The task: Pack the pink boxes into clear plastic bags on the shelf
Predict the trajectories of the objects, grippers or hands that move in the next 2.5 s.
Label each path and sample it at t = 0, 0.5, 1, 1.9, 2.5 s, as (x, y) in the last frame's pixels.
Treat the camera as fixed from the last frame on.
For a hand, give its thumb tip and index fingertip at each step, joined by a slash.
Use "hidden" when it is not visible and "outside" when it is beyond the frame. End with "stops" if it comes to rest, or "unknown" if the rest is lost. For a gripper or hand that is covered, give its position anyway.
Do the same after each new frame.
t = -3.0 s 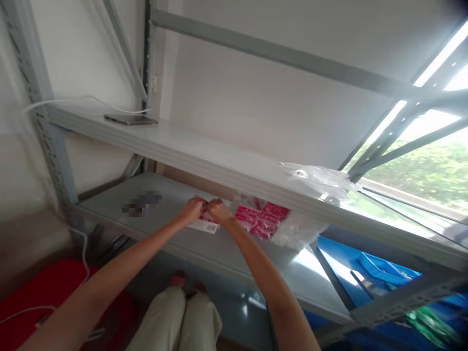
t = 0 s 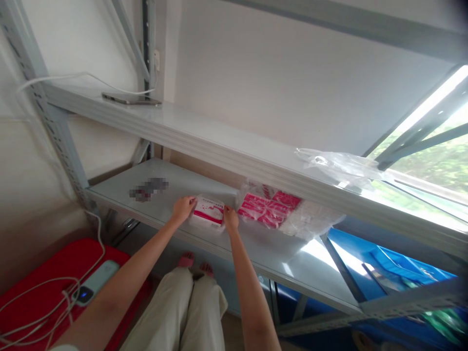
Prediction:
left hand: (197, 200)/(195, 202) (197, 200)/(197, 202) (192, 209)/(196, 205) (144, 197)/(129, 182) (138, 186)/(121, 177)
right hand: (227, 208)/(223, 207) (226, 207)/(221, 208) (221, 228)/(222, 213) (215, 232)/(224, 213) (216, 230)/(224, 212)

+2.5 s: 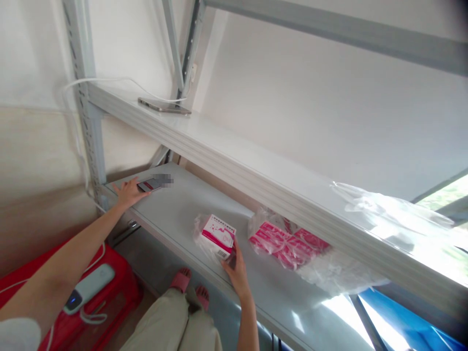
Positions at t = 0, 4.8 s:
clear plastic bag: (211, 239) (174, 225)
left hand: (151, 191)/(137, 178) (165, 245)/(166, 248)

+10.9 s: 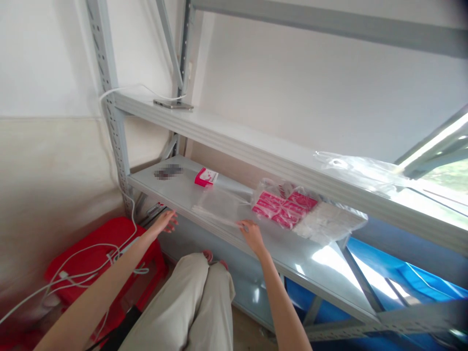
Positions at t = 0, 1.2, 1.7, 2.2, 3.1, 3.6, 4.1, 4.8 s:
clear plastic bag: (219, 209) (225, 219) (217, 220) (205, 216) (191, 205) (181, 198) (184, 196) (188, 195)
left hand: (179, 209)/(177, 218) (196, 211)/(194, 219) (193, 219)/(192, 224) (180, 216)/(179, 221) (185, 215)/(188, 222) (179, 206)/(181, 213) (177, 204)/(179, 211) (179, 202)/(181, 207)
right hand: (242, 227)/(235, 224) (256, 252)/(250, 254) (210, 193)/(213, 195) (203, 190)/(203, 191) (204, 185)/(205, 175) (206, 173)/(209, 167) unknown

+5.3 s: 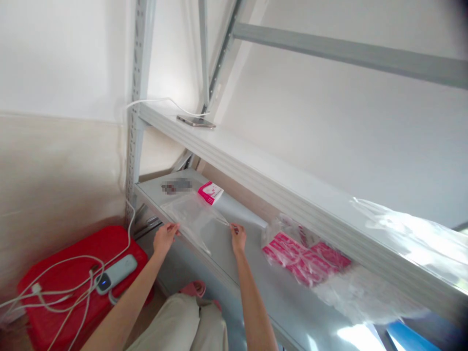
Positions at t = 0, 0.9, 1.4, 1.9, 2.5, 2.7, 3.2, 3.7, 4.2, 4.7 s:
pink and white box: hidden hidden hidden (273, 242) (252, 265) (254, 268) (252, 265) (253, 267) (250, 264) (247, 260)
clear plastic bag: hidden hidden hidden (275, 237) (257, 262) (259, 267) (254, 261) (248, 268) (246, 268) (242, 271)
left hand: (179, 224)/(179, 230) (272, 237)/(274, 240) unknown
right hand: (233, 226)/(232, 224) (298, 221)/(295, 217) unknown

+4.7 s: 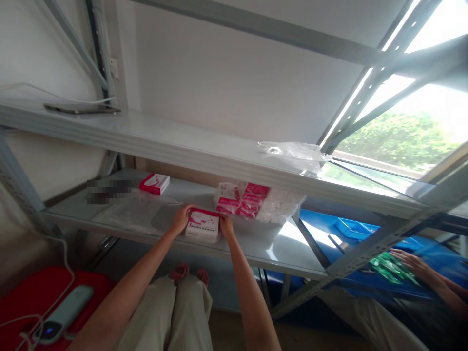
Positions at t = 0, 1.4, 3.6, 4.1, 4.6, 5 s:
pink and white box: (203, 224) (202, 225) (155, 176) (154, 177) (152, 176) (150, 176)
clear plastic bag: (203, 234) (208, 234) (192, 218) stops
left hand: (190, 211)/(197, 207) (187, 243)/(190, 223) (145, 184)/(143, 183) (143, 176)/(145, 175) (143, 183)/(140, 184) (135, 187)/(139, 182)

